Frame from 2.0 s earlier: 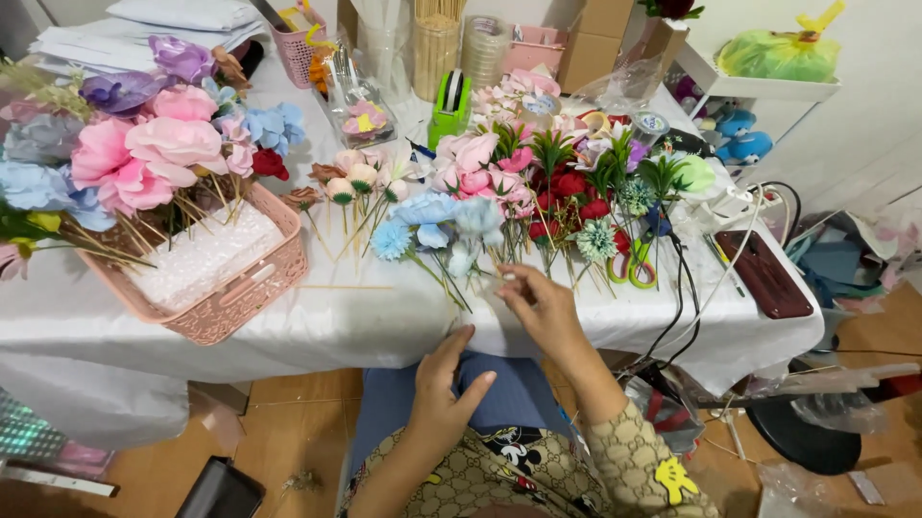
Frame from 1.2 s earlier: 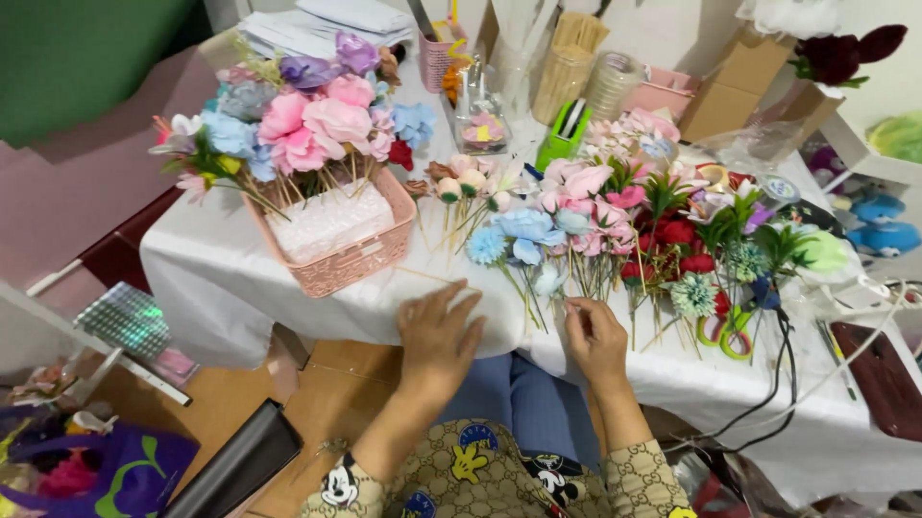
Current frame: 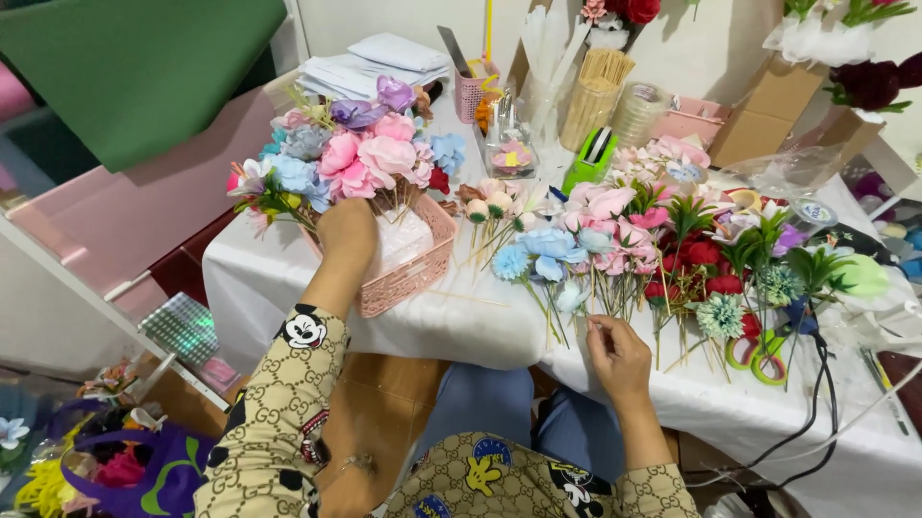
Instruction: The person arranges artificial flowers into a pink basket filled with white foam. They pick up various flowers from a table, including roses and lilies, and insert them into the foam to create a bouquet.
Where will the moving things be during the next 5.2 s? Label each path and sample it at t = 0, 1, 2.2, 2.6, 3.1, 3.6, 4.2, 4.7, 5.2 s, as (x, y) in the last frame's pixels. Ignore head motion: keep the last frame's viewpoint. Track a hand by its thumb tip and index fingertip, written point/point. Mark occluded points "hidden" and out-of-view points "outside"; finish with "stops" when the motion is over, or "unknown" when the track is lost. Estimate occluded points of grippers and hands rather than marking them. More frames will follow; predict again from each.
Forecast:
pale pink rose: (386, 155) (570, 253) (616, 200) (616, 200) (616, 200) (616, 200) (616, 200) hidden hidden
large bright pink peony: (344, 164) (344, 164) (355, 158) (366, 144) (451, 206) (537, 348) (620, 258) (611, 224) (601, 228)
left hand: (358, 218)/(359, 224) (574, 329)/(576, 346) (381, 200)/(369, 205) (380, 188)/(370, 196) (484, 272)/(478, 267) (548, 386)/(545, 356) (510, 352)/(503, 299) (508, 366)/(521, 344) (484, 349)/(493, 337)
right hand: (593, 324)/(590, 320) (565, 349)/(561, 332) (644, 298)/(644, 289) (644, 301)/(640, 293) (595, 332)/(594, 314) (564, 415)/(551, 415) (661, 312)/(656, 315) (617, 295)/(624, 276) (614, 313)/(636, 277)

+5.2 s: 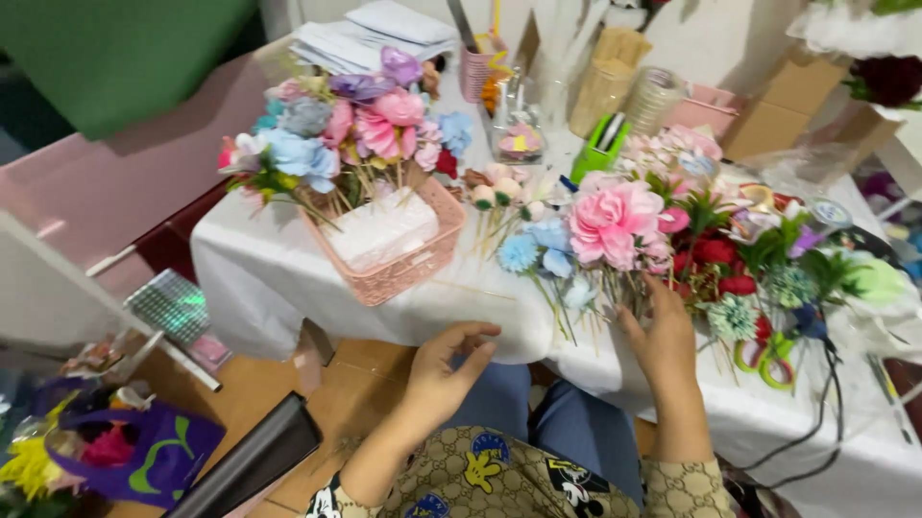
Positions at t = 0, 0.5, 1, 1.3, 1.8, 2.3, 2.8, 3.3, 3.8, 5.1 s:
white and purple lily with leaves: (245, 151) (245, 151) (245, 151) (250, 146) (237, 128) (319, 140) (498, 334) (618, 469) (508, 365) (529, 380)
small pale pink daisy: (254, 199) (254, 199) hidden hidden hidden hidden (432, 304) (544, 370) (647, 393) (607, 393)
left hand: (489, 345)/(499, 332) (333, 228)/(334, 222) (298, 199)/(289, 203) (298, 197)/(294, 198) (286, 177)/(285, 200) (344, 198)/(343, 198) (495, 343)/(495, 373) (575, 449)/(579, 445) (539, 415)/(537, 425) (563, 450)/(564, 436)
right hand: (620, 309)/(645, 272) (629, 315)/(654, 291) (627, 313)/(642, 293) (627, 315)/(640, 294) (627, 314)/(639, 295) (625, 312)/(637, 296) (554, 343)/(539, 334) (562, 462)/(565, 443) (599, 417)/(593, 410) (569, 432)/(561, 435)

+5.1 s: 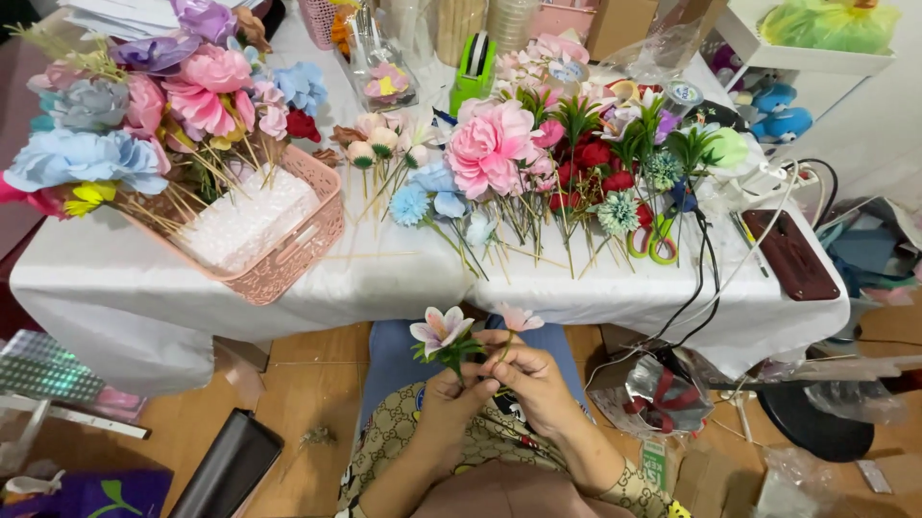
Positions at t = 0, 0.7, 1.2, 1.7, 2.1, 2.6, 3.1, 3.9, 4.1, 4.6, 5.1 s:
white and purple lily with leaves: (442, 331) (453, 355) (455, 349) (448, 347) (464, 355) (472, 342) (423, 320) (473, 315) (489, 311) (641, 114) (652, 129)
small pale pink daisy: (517, 319) (493, 334) (502, 331) (493, 326) (527, 336) (538, 330) hidden hidden hidden hidden hidden
left hand: (495, 384)/(493, 370) (486, 377)/(493, 364) (490, 381)/(491, 359) (479, 377)/(470, 406) (488, 382)/(493, 372) (492, 382)/(484, 398) (445, 363)/(464, 349) (491, 358)/(511, 339) (514, 377)/(491, 319) (500, 372)/(495, 337) (500, 373)/(505, 354)
right hand: (492, 367)/(486, 372) (483, 366)/(498, 370) (487, 365)/(486, 363) (488, 371)/(477, 364) (487, 370)/(488, 372) (506, 359)/(510, 362) (537, 211)/(542, 202) (494, 384)/(488, 373) (515, 375)/(506, 363) (651, 212)/(644, 197) (642, 222)/(638, 202)

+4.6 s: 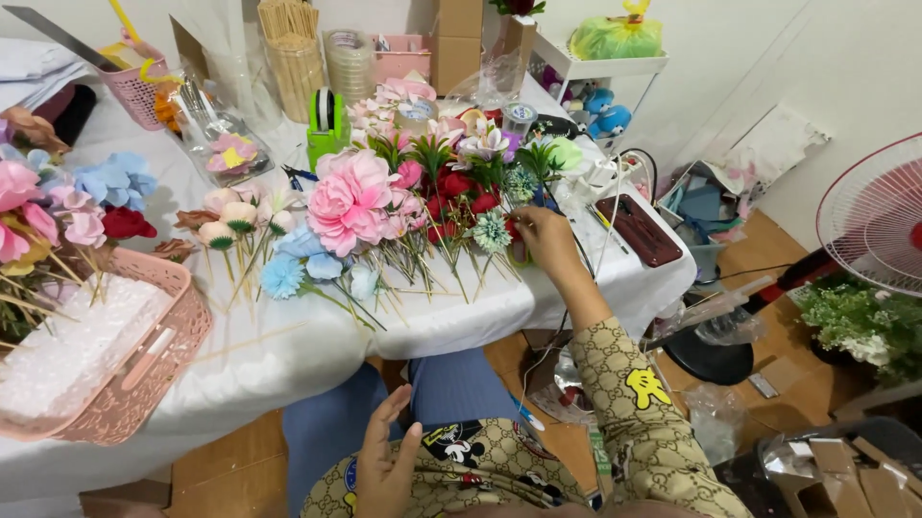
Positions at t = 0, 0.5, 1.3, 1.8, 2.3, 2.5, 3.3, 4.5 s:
white and purple lily with leaves: (484, 141) (501, 154) stops
large light blue peony: outside outside outside outside outside (168, 366) (352, 417) (365, 390)
left hand: (417, 421)/(405, 386) (419, 422)/(421, 399) outside outside outside (136, 393)/(146, 383) (396, 423)/(348, 420) (379, 432)/(386, 428)
right hand: (520, 224)/(511, 212) (515, 234)/(507, 218) (425, 294)/(419, 288) (390, 307)/(379, 310) (394, 308)/(384, 306) (365, 362)/(353, 341) (403, 446)/(390, 445) (395, 448)/(388, 443)

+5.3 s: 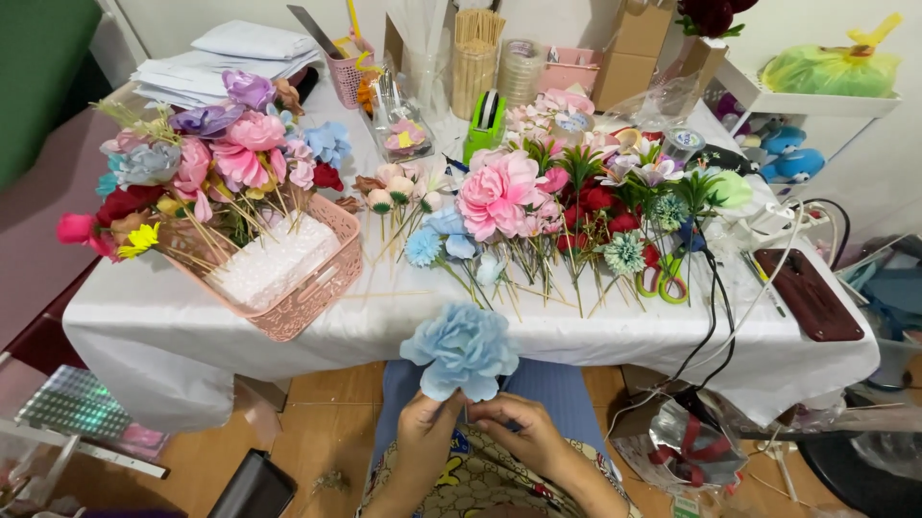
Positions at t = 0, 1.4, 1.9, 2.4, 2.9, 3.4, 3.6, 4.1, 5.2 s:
large light blue peony: (461, 351) (405, 209) (397, 213) stops
left hand: (459, 394)/(471, 400) (396, 261)/(400, 239) (405, 269)/(394, 251) (408, 272)/(401, 256) (407, 274)/(400, 260) (406, 273)/(400, 260) (405, 275)/(394, 254) (407, 276)/(394, 256) (404, 273)/(388, 250)
right hand: (478, 424)/(469, 416) (481, 432)/(470, 421) (551, 311)/(547, 311) (563, 297)/(563, 319) (563, 297)/(560, 318) stops

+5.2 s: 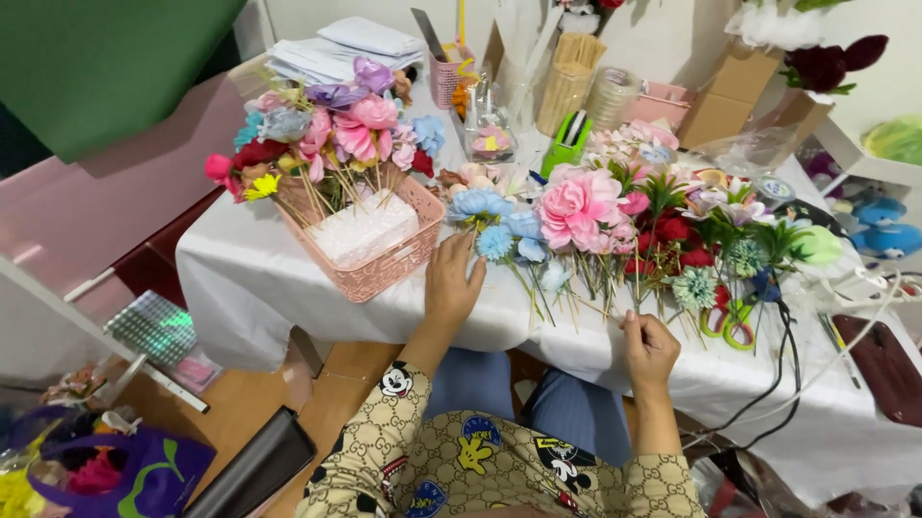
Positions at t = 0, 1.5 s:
left hand: (485, 258)/(474, 234) (278, 193)/(271, 197)

